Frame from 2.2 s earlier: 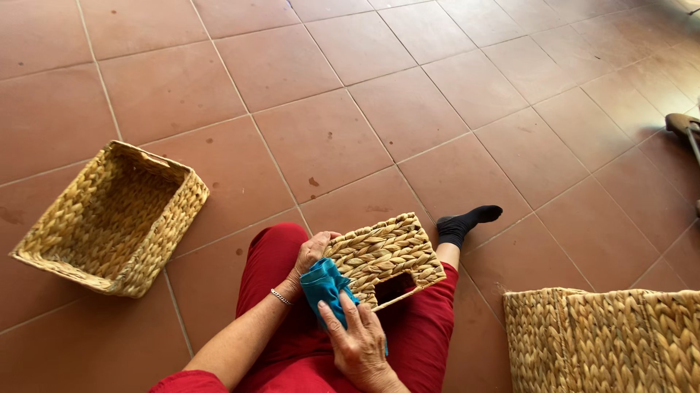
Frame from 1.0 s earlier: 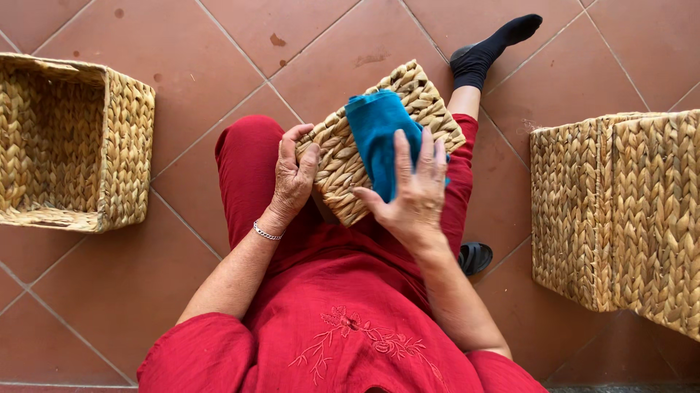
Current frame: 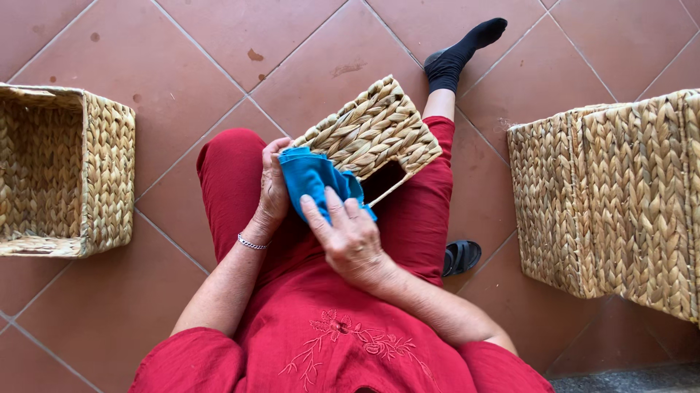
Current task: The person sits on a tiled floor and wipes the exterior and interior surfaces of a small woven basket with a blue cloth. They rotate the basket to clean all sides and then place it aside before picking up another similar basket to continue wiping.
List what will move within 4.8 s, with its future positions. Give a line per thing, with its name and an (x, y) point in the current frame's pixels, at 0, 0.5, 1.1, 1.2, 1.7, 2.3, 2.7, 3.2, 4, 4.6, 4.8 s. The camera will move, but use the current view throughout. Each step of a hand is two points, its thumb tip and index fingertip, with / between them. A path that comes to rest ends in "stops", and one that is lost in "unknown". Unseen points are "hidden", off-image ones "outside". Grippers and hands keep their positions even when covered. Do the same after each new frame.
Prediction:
small woven basket: (361, 142) (349, 153) (362, 132) (362, 134) (309, 160) (313, 190) (297, 165) (278, 188) (276, 167) (293, 149) (295, 153)
blue cloth: (319, 183) (391, 99) (474, 116) (468, 116) (408, 193) (374, 173) (344, 187) (354, 141) (367, 131) (319, 109) (320, 111)
left hand: (274, 155)/(288, 138) (288, 147)/(294, 137) (288, 93)/(300, 93) (293, 88)/(304, 88) (266, 90)/(265, 84) (236, 172)/(239, 169) (226, 122)/(209, 116) (206, 181)/(185, 172) (204, 152)/(186, 147) (228, 117)/(195, 115) (228, 122)/(196, 121)
right hand: (331, 221)/(310, 194) (401, 138)/(396, 104) (464, 145)/(487, 115) (457, 144)/(474, 116) (415, 210)/(424, 184) (390, 194)/(389, 169) (355, 214)/(360, 185) (353, 160)/(364, 139) (360, 146)/(374, 122) (322, 139)/(329, 105) (323, 143)/(328, 113)

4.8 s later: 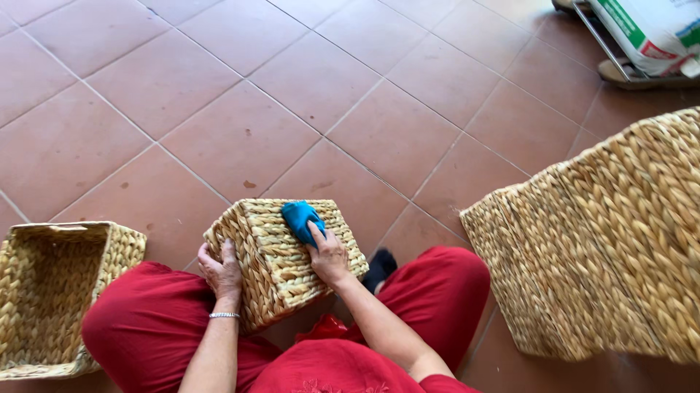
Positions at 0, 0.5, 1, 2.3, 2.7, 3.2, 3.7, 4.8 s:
small woven basket: (284, 257) (286, 268) (271, 238) (268, 245) (276, 242) (272, 245) (279, 246) (294, 225)
blue cloth: (303, 221) (350, 225) (314, 204) (324, 210) (262, 246) (336, 203) (239, 266) (365, 188)
left hand: (228, 236)/(202, 239) (262, 272)/(219, 259) (238, 237)/(210, 232) (213, 258)/(204, 248) (213, 254)/(205, 248) (216, 255)/(205, 253) (206, 251)/(200, 258) (224, 229)/(231, 225)
right hand: (308, 246)/(310, 221) (346, 231)/(359, 216) (313, 220)/(321, 198) (327, 231)/(329, 207) (282, 272)/(274, 248) (331, 218)/(336, 197) (279, 283)/(259, 264) (359, 208)/(365, 187)

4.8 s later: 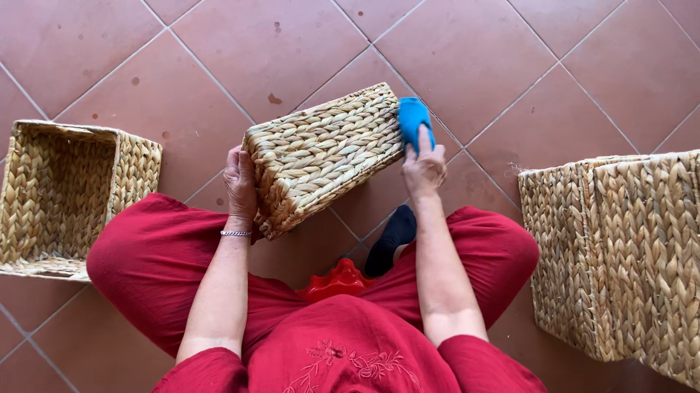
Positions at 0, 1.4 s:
left hand: (242, 152)/(250, 145) (271, 177)/(232, 141)

